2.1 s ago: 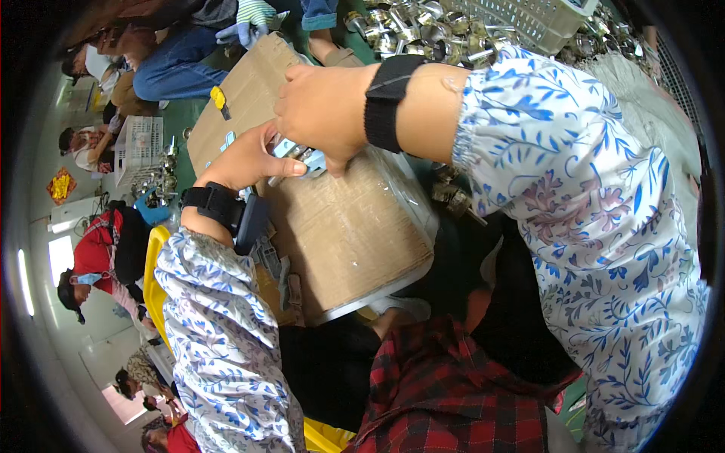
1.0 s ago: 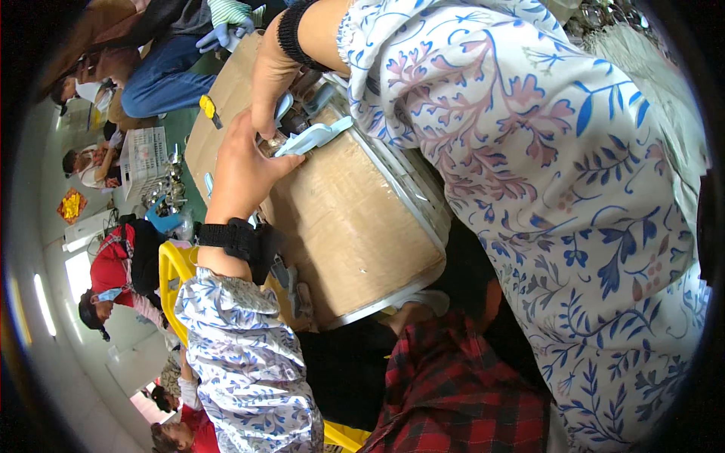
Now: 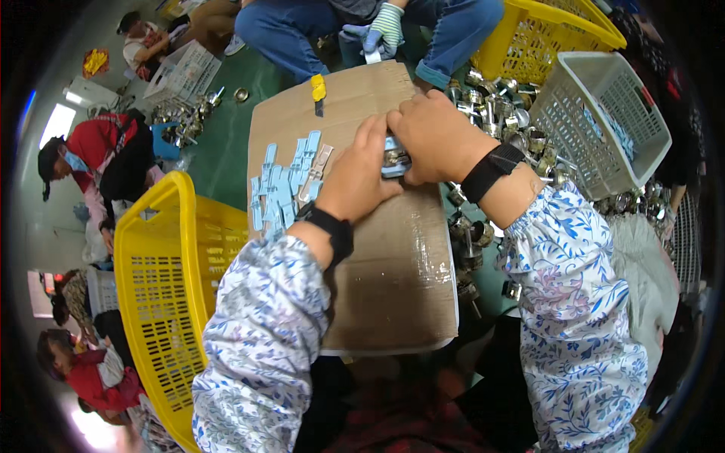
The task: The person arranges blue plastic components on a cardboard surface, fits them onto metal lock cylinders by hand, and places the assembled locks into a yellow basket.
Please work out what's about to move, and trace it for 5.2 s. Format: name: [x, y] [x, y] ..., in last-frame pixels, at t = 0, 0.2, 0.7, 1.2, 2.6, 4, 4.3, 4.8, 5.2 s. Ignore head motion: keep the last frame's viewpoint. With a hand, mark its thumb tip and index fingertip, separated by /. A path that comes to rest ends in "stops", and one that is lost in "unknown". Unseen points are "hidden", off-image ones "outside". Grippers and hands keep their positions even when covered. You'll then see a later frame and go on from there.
metal cylinder with blue plastic pieces: [393, 156] [399, 143] [415, 211] [425, 316] [408, 301] [408, 245] [387, 228] [398, 207] [410, 282]
left hand: [398, 181]/[390, 116] [397, 168]/[386, 115] [412, 241]/[408, 180] [409, 344]/[422, 283] [398, 319]/[405, 263] [399, 266]/[405, 211] [394, 255]/[395, 209] [393, 235]/[381, 179] [403, 311]/[404, 256]
right hand: [415, 172]/[406, 129] [414, 166]/[411, 123] [422, 243]/[430, 190] [424, 354]/[436, 300] [409, 316]/[407, 270] [411, 245]/[406, 203] [416, 252]/[386, 207] [400, 235]/[401, 178] [402, 314]/[419, 267]

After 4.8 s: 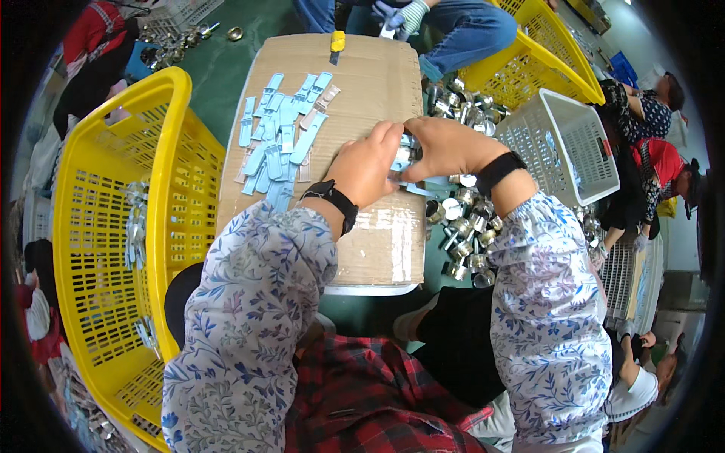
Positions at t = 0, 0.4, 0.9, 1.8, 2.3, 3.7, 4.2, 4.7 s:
metal cylinder with blue plastic pieces: [406, 156] [404, 225] [397, 273] [414, 228] [412, 210] [402, 157] [396, 160] [379, 172]
yellow utility knife: [336, 45] [336, 45] [336, 45] [336, 45] [336, 45] [336, 45] [336, 45] [352, 54]
left hand: [390, 182]/[397, 129] [387, 256]/[400, 202] [386, 294]/[395, 244] [396, 250]/[400, 197] [403, 236]/[407, 182] [393, 178]/[400, 131] [386, 180]/[407, 133] [330, 52]/[341, 46]
right hand: [408, 178]/[411, 134] [401, 250]/[412, 214] [408, 309]/[403, 254] [421, 236]/[407, 189] [424, 235]/[426, 195] [404, 177]/[416, 142] [401, 185]/[416, 151] [392, 191]/[396, 153]

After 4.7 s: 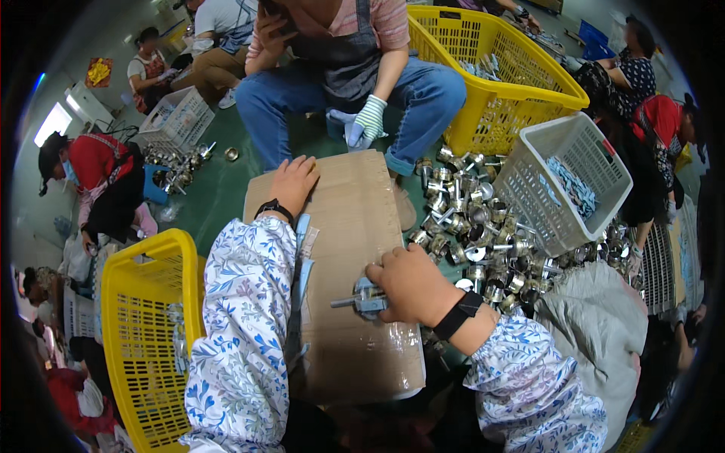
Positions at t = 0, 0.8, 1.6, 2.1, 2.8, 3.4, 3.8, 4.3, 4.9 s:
metal cylinder with blue plastic pieces: [369, 299] [370, 304] [381, 371] [387, 380] [390, 368] [395, 349] [389, 352] [404, 353] [380, 435]
yellow utility knife: [329, 179] [351, 190] [321, 195] [310, 204] stops
left hand: [308, 180]/[316, 170] [344, 192]/[341, 191] [319, 199]/[318, 192] [388, 271]/[392, 257] [375, 248]/[378, 226] [382, 399]/[393, 392] [385, 405]/[398, 394] [374, 408]/[387, 386] outside/[328, 382]
right hand: [385, 313]/[381, 278] [386, 319]/[378, 281] [401, 380]/[374, 348] [402, 390]/[388, 359] [404, 379]/[402, 346] [402, 366]/[411, 330] [402, 367]/[407, 330] [406, 365]/[419, 326] outside/[387, 375]

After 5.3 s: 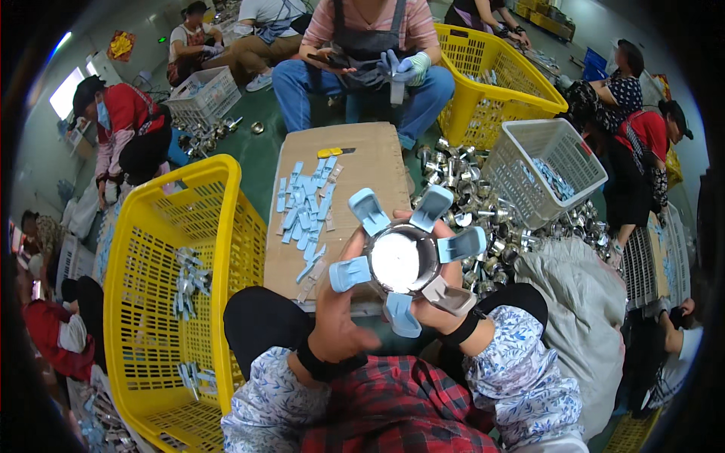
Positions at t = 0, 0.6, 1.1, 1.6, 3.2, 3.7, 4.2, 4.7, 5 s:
metal cylinder with blue plastic pieces: [402, 258] [368, 237] [376, 235] [378, 238] [383, 259] [386, 269] [352, 247] [181, 214] [134, 317]
left hand: [366, 290]/[350, 231] [361, 279]/[332, 214] [330, 232]/[364, 228] [325, 237]/[369, 266] [363, 252]/[359, 232] [357, 252]/[365, 238] [377, 264]/[346, 223] [175, 239]/[176, 219] [130, 317]/[123, 313]
right hand: [380, 287]/[404, 215] [367, 315]/[395, 210] [380, 249]/[384, 218] [401, 218]/[371, 234] [396, 238]/[387, 232] [395, 243]/[383, 233] [385, 234]/[387, 216] [464, 230]/[462, 229] [437, 210]/[435, 208]

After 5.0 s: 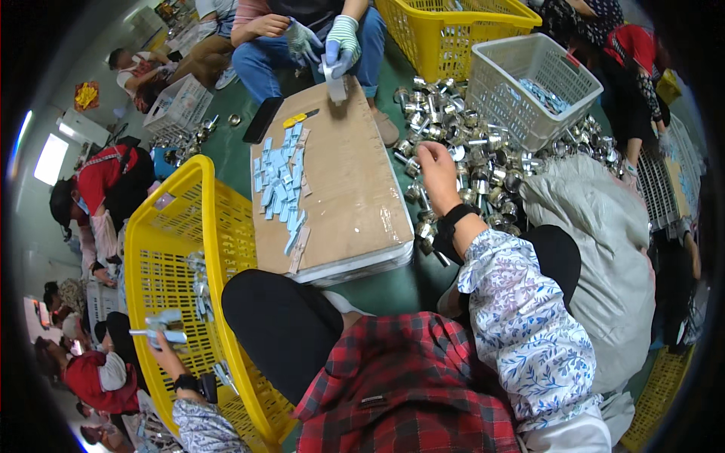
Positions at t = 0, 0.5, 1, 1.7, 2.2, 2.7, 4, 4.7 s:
metal cylinder with blue plastic pieces: [162, 330] [188, 362] [200, 306] stops
light blue plastic piece: [294, 233] [294, 233] [294, 233] [294, 233] [294, 233] [294, 233] [302, 226] [392, 176]
left hand: [156, 331]/[150, 329] [196, 365]/[171, 355] [161, 307]/[143, 299] [394, 254]/[395, 233] [408, 262]/[408, 238] [389, 266]/[395, 242] [413, 262]/[411, 239] [401, 264]/[402, 241]
right hand: [419, 148]/[418, 146] [364, 104]/[380, 84] [379, 85]/[382, 96] [422, 206]/[416, 206] [427, 230]/[424, 221] [403, 241]/[408, 253] [301, 258]/[295, 246] [400, 188]/[398, 175]

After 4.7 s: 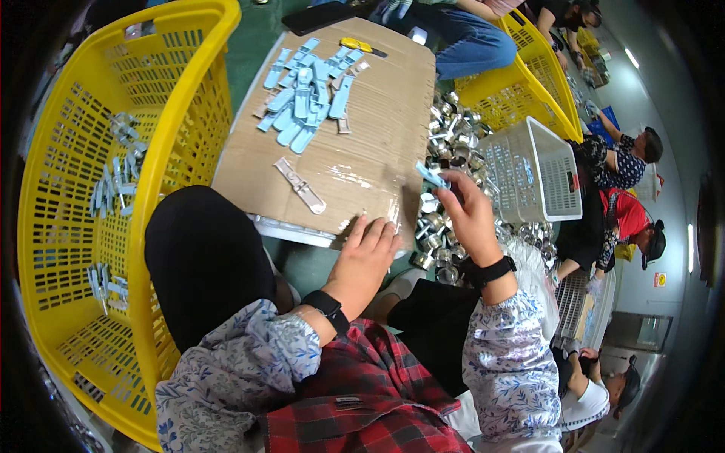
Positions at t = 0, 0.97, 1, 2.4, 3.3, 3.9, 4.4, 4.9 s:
light blue plastic piece: [432, 176] [402, 213] [402, 213] hidden [406, 214] stops
pinkish-beige plastic piece: [299, 185] [299, 185] [299, 185] [340, 182] [402, 187] [403, 188] [403, 188] [411, 191]
right hand: [437, 194]/[440, 180] [414, 226]/[415, 211] [414, 227]/[414, 211] [359, 197]/[361, 182] [414, 196]/[416, 187] [414, 197]/[416, 188] [413, 196]/[415, 188] [348, 104]/[359, 87]

